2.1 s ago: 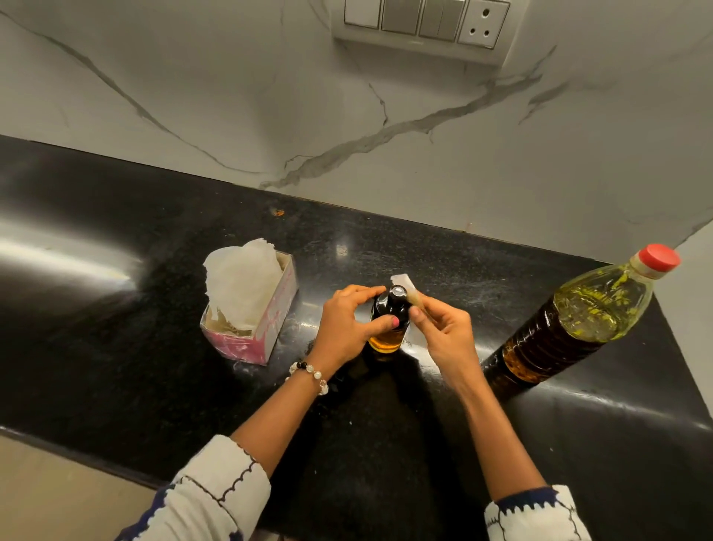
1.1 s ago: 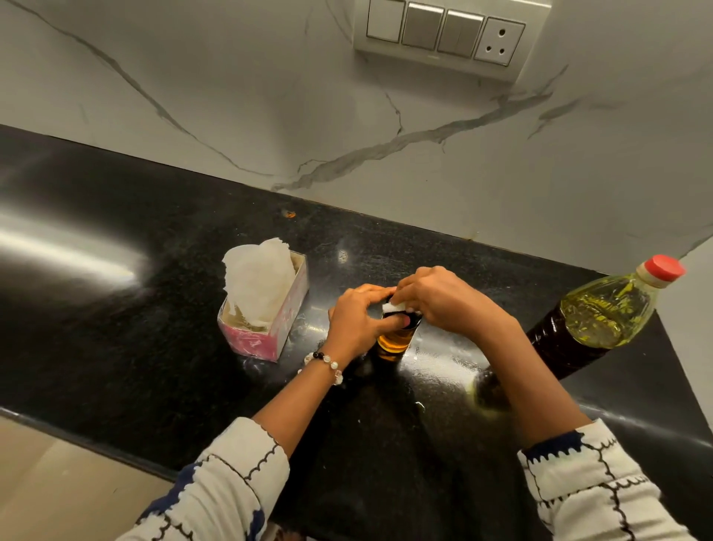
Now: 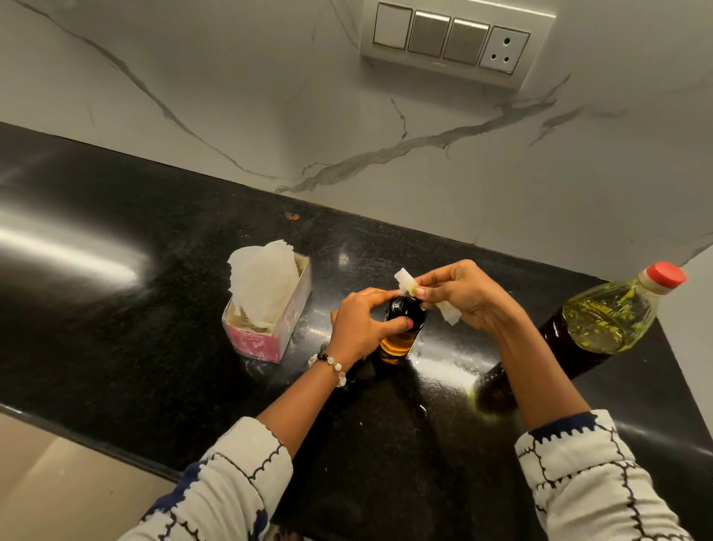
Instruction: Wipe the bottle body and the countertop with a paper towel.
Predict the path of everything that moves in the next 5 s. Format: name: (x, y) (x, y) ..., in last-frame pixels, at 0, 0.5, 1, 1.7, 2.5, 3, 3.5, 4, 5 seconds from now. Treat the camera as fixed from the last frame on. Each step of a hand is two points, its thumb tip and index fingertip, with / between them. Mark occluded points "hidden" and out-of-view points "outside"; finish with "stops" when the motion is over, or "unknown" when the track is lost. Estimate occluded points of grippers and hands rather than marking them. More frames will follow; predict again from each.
white paper towel: (421, 292) (428, 310) (424, 300) (426, 324) (419, 285) (424, 293) (426, 292) (421, 292) (428, 322)
left hand: (413, 317)/(404, 290) (414, 325)/(401, 294) (410, 323)/(403, 292) (390, 308)/(403, 287) (397, 309)/(401, 277) (398, 304)/(393, 286) (422, 316)/(400, 289) (410, 322)/(413, 293) (403, 313)/(399, 287)
right hand: (414, 295)/(411, 289) (440, 303)/(422, 297) (435, 303)/(413, 294) (434, 325)/(418, 304) (427, 297)/(411, 277) (439, 295)/(409, 288) (448, 295)/(410, 289) (452, 296)/(403, 291) (459, 306)/(410, 298)

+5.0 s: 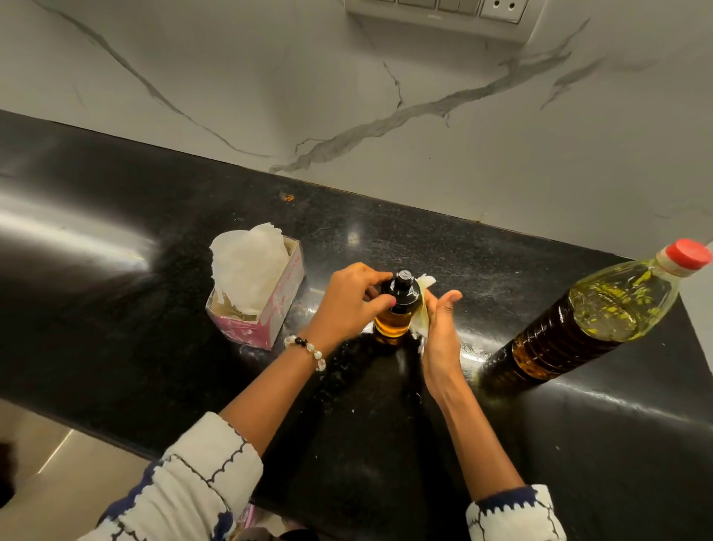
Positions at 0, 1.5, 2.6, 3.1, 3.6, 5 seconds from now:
small glass oil bottle with black cap: (397, 306) (394, 309) (398, 294) (405, 284) (419, 292) (386, 256)
white paper towel: (421, 308) (417, 330) (426, 285) (433, 295) (434, 318) (418, 314)
left hand: (395, 298)/(391, 270) (398, 312)/(392, 266) (396, 262)/(398, 304) (397, 256)/(401, 286) (418, 258)/(430, 281) (408, 245)/(376, 214)
right hand: (453, 291)/(403, 281) (405, 317)/(396, 299) (417, 300)/(409, 278) (439, 290)/(413, 280) (431, 304)/(423, 296) (402, 303)/(385, 298)

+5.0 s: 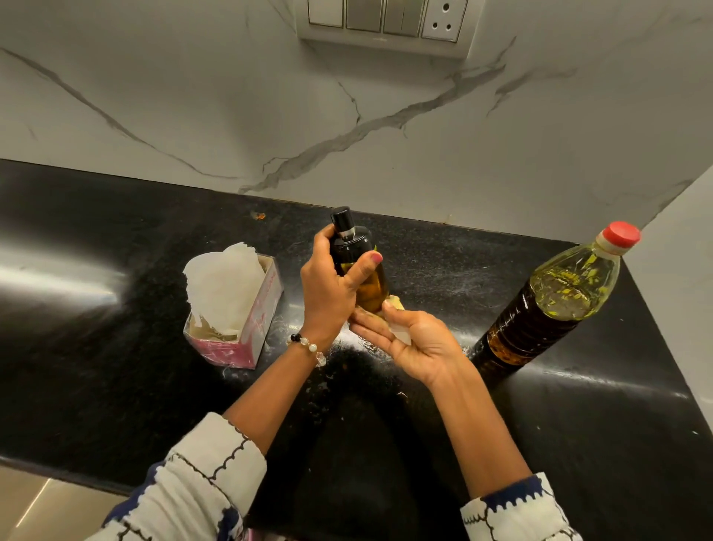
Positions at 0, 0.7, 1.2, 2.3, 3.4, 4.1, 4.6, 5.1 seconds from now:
small glass oil bottle with black cap: (359, 263) (317, 270) (323, 277) (322, 291) (351, 301) stops
white paper towel: (396, 316) (419, 330) (377, 316) (374, 314) (374, 351) (340, 362) (379, 357) (353, 395)
left hand: (377, 250)/(345, 224) (322, 249)/(293, 236) (331, 254)/(302, 241) (336, 271)/(305, 254) (369, 302)/(336, 267) (287, 338)/(291, 328) (305, 342)/(312, 333) (327, 353)/(336, 346)
right hand: (379, 307)/(362, 304) (442, 324)/(454, 320) (361, 334)/(362, 303) (364, 337)/(365, 305) (374, 382)/(362, 344) (365, 386)/(333, 359) (382, 379)/(369, 348) (349, 437)/(339, 390)

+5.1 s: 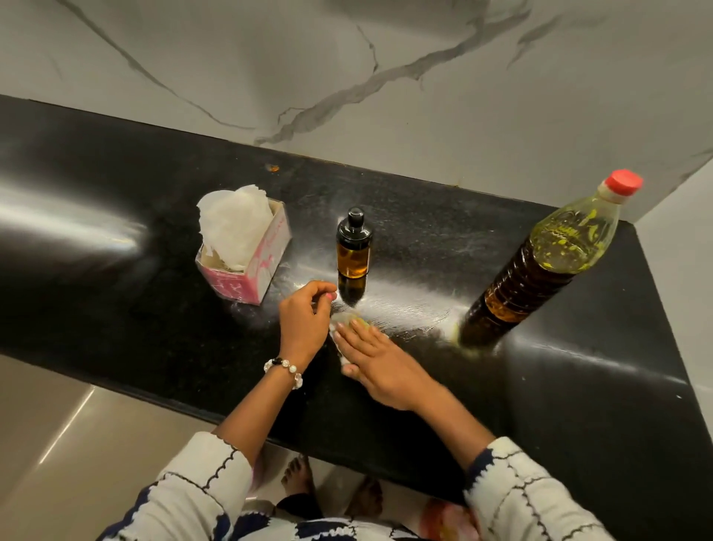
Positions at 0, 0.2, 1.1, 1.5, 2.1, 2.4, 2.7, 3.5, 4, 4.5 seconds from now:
white paper towel: (349, 332) (424, 302) (422, 363) (434, 335) (552, 342) (529, 321) (539, 318) (507, 296) (562, 336) (492, 347)
large plastic oil bottle with red cap: (551, 250) (551, 250) (551, 250) (551, 250) (553, 254) (519, 226) (466, 203) (457, 202) (488, 228) (484, 231)
left hand: (327, 293)/(337, 287) (336, 300)/(344, 295) (369, 297)/(380, 294) (436, 297)/(440, 293) (568, 287)/(546, 234) (543, 247)/(509, 214) (491, 214)/(455, 191) (480, 218)/(446, 191) (511, 249)/(476, 210) (489, 262)/(460, 217)
right hand: (342, 367)/(337, 328) (423, 317)/(419, 291) (426, 379)/(425, 347) (433, 353)/(443, 320) (546, 356)/(549, 336) (500, 330)/(515, 296) (527, 335)/(528, 308) (491, 309)/(506, 286) (551, 361)/(569, 326) (515, 339)/(513, 333)

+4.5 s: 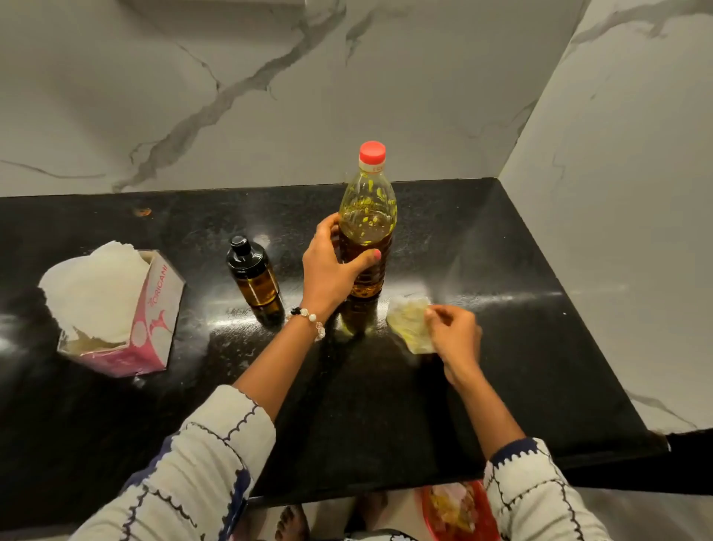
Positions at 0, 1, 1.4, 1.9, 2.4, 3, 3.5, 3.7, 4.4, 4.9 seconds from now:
white paper towel: (411, 326) (284, 328) (275, 333) (357, 327) (262, 373) (284, 371) (411, 375) (267, 399) (310, 404) (429, 378)
left hand: (379, 252)/(342, 216) (235, 337)/(236, 329) (194, 352)/(197, 345) (244, 342)/(250, 334) (246, 333)/(253, 326) (259, 355)/(264, 347) (267, 370)/(271, 364) (255, 361)/(259, 353) (286, 385)/(289, 377) (300, 380)/(304, 372)
right hand: (427, 312)/(425, 307) (257, 367)/(277, 319) (254, 365)/(267, 320) (344, 356)/(355, 321) (231, 410)/(260, 360) (258, 399)/(287, 358) (378, 382)/(411, 366) (218, 449)/(237, 403) (274, 451)/(289, 411) (410, 397)/(427, 365)

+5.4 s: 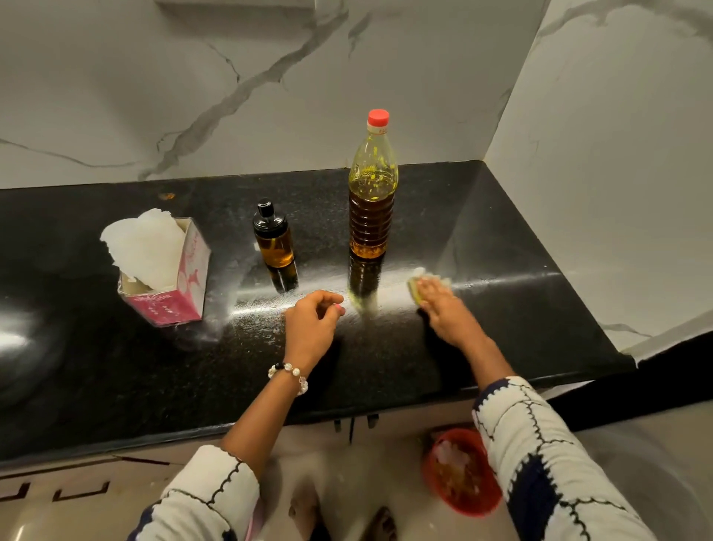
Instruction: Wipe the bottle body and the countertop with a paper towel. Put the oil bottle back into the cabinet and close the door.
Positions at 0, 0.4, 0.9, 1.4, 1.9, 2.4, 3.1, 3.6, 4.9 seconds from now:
small glass oil bottle with black cap: (273, 236) (273, 236) (273, 236) (273, 236) (273, 236) (273, 236) (273, 236) (273, 236) (292, 236)
white paper towel: (423, 287) (401, 321) (471, 315) (514, 367) (550, 435) hidden hidden hidden hidden
left hand: (339, 305)/(342, 298) (368, 311)/(373, 305) (475, 339)/(474, 298) (510, 373)/(511, 370) (549, 446)/(559, 443) (502, 459)/(497, 457) (534, 442)/(539, 436) (418, 285)/(428, 280) (314, 250)/(293, 229)
right hand: (425, 302)/(420, 276) (407, 351)/(396, 316) (470, 311)/(470, 307) (509, 375)/(519, 342) (555, 448)/(557, 435) (532, 481)/(526, 471) (570, 421)/(564, 417) (479, 275)/(469, 279) (340, 228)/(372, 206)

